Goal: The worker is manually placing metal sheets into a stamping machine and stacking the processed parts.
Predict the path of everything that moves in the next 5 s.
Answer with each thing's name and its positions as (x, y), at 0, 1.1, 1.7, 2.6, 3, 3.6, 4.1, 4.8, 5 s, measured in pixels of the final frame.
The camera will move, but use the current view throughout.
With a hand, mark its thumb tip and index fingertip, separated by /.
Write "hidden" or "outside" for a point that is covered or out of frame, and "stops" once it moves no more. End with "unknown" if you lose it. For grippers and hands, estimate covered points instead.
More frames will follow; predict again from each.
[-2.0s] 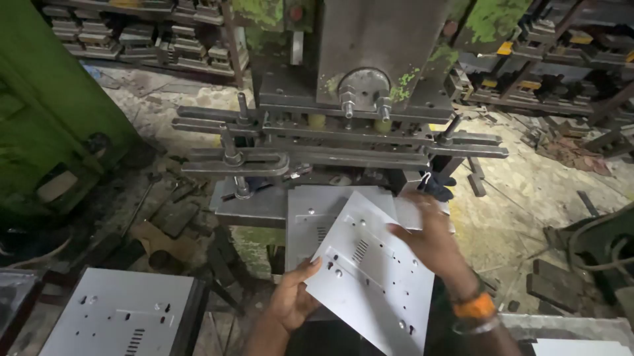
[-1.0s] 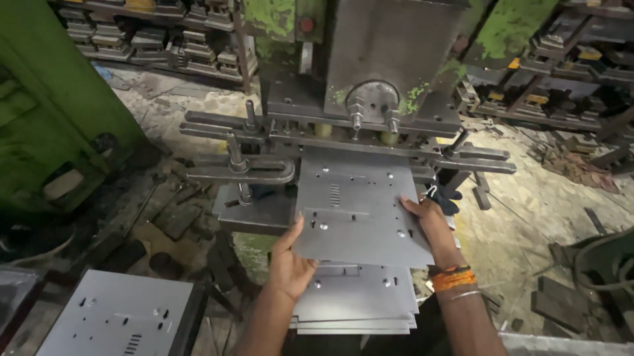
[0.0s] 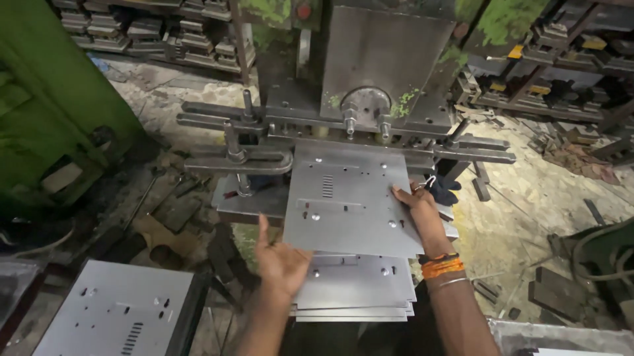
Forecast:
perforated grey metal sheet: (351, 200) (345, 257) stops
left hand: (264, 218)/(301, 211) (113, 266)/(103, 276) (121, 276)/(81, 280) (130, 275)/(80, 283) (130, 273)/(80, 281) (132, 274)/(81, 282) (132, 275)/(80, 284) (137, 274)/(84, 283) (137, 275)/(88, 283)
right hand: (396, 189)/(393, 189) (202, 315)/(203, 302) (174, 352)/(201, 295) (168, 348)/(191, 301) (167, 349)/(193, 301) (166, 353)/(194, 299) outside/(188, 295) outside/(167, 308) (176, 341)/(198, 299)

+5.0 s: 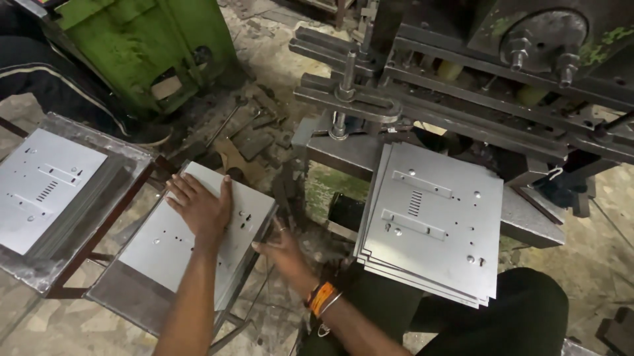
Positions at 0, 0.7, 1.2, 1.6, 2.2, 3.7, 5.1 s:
perforated grey metal sheet: (198, 231) (198, 231) (232, 239) (245, 247) (418, 235) (453, 157) (440, 202)
left hand: (226, 178)/(184, 173) (229, 177)/(185, 173) (259, 188)/(218, 182) (225, 197)/(200, 188) (375, 216)/(374, 207) (421, 127)/(415, 131) (376, 165)/(424, 177)
right hand: (253, 245)/(273, 216) (268, 239)/(266, 214) (265, 254)/(261, 249) (296, 263)/(292, 258) (487, 241)/(481, 232) (525, 160)/(518, 154) (513, 187)/(515, 171)

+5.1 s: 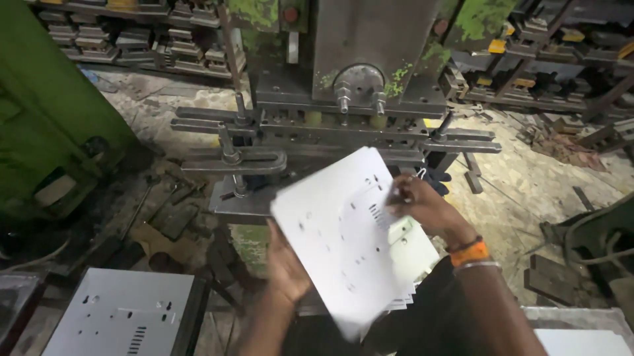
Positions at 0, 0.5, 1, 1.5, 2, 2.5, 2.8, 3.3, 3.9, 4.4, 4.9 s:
perforated grey metal sheet: (349, 235) (366, 287) (364, 243) (352, 194) (344, 195) (344, 194) (349, 208) (329, 250) stops
left hand: (271, 226)/(319, 222) (298, 269)/(320, 266) (293, 265)/(316, 256) (300, 201)/(305, 190) (292, 203)/(298, 192) (291, 201)/(296, 192) (299, 220)/(298, 206) (264, 244)/(262, 234) (91, 291)/(80, 288) (92, 298)/(44, 309) (107, 294)/(53, 306)
right hand: (388, 210)/(388, 195) (328, 268)/(325, 214) (426, 240)/(421, 239) (396, 191)/(391, 189) (388, 193)/(385, 194) (387, 190)/(384, 182) (391, 208)/(391, 191) (377, 233)/(380, 216) (172, 328)/(175, 317) (195, 327)/(195, 319) (183, 319)/(187, 318)

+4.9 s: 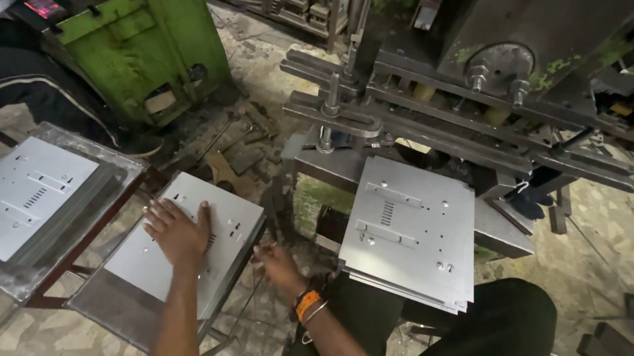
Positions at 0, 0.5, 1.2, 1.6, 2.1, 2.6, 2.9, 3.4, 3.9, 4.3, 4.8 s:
perforated grey metal sheet: (186, 241) (223, 243) (217, 242) (215, 240) (231, 234) (407, 249) (444, 200) (434, 184) (433, 185) (434, 189) (433, 261)
perforated grey metal sheet: hidden (205, 250) (204, 250) (207, 248) (224, 239) (244, 229) stops
left hand: (204, 205)/(162, 199) (236, 208)/(198, 200) (208, 190)/(187, 198) (203, 187)/(183, 190) (208, 181)/(205, 188) (360, 233)/(360, 211) (418, 177)/(409, 166) (403, 155)/(400, 156) (401, 153)/(397, 158) (396, 154)/(413, 170) (364, 200)/(414, 203)
right hand: (256, 249)/(257, 250) (264, 251)/(260, 249) (261, 253)/(258, 255) (255, 252)/(253, 251) (280, 248)/(280, 249) (487, 245)/(479, 231) (510, 208)/(504, 198) (500, 193)/(492, 196) (499, 191)/(490, 190) (477, 195)/(493, 195) (442, 216)/(456, 155)

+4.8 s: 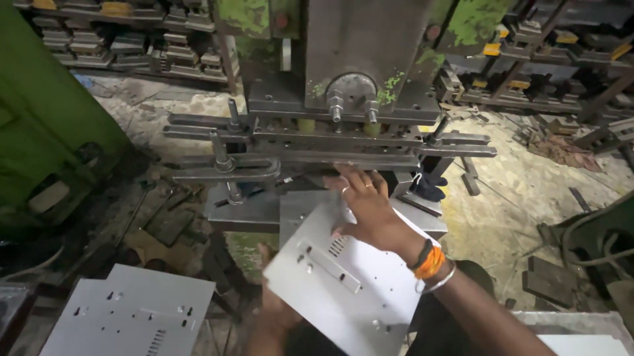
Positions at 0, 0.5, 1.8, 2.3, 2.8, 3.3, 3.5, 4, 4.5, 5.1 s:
perforated grey metal sheet: (349, 279) (355, 248) (334, 209) (331, 244) (329, 272) stops
perforated grey metal sheet: (140, 327) (140, 327) (140, 327) (116, 354) (124, 353) outside outside (313, 260) (333, 206) (329, 208)
left hand: (262, 248)/(312, 232) (305, 259)/(322, 246) (231, 239)/(239, 237) (142, 276)/(105, 269) (132, 261)/(117, 272) (156, 323)/(109, 327) (148, 319)/(119, 324) (272, 267)/(264, 251) (292, 209)/(292, 199) (288, 209)/(291, 202)
right hand: (336, 238)/(327, 180) (380, 223)/(395, 188) (384, 202)/(379, 195) (383, 239)/(376, 229) (270, 322)/(268, 314) outside outside/(193, 348) (373, 249)/(369, 243) (383, 206)/(377, 199) (377, 206)/(372, 200)

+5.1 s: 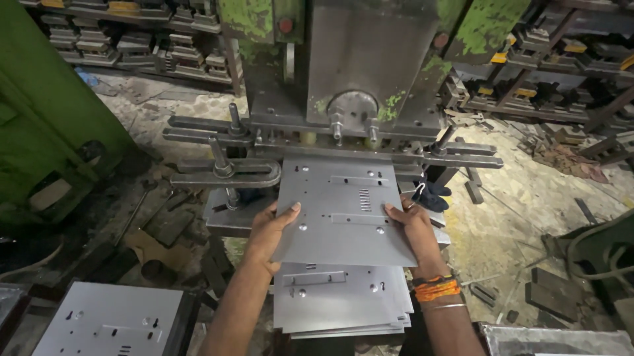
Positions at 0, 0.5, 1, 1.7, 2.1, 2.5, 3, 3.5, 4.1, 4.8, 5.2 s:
perforated grey metal sheet: (342, 206) (344, 216) (354, 281) (329, 241) (352, 236) (351, 205) (346, 204) (346, 205) (348, 235) (345, 259) (345, 259)
left hand: (297, 206)/(300, 200) (292, 220)/(306, 217) (273, 309)/(316, 289) (292, 296)/(302, 251) (271, 258)/(301, 241) (305, 215)/(310, 215) (300, 213)/(305, 216) (298, 210)/(301, 211) (237, 231)/(241, 236) (76, 325)/(36, 345) (64, 350)/outside
right hand: (387, 206)/(382, 201) (377, 222)/(390, 206) (343, 253)/(316, 204) (382, 276)/(389, 259) (405, 248)/(399, 234) (400, 209)/(392, 200) (394, 208)/(387, 202) (394, 209)/(388, 203) (395, 238)/(393, 223) outside/(197, 341) outside

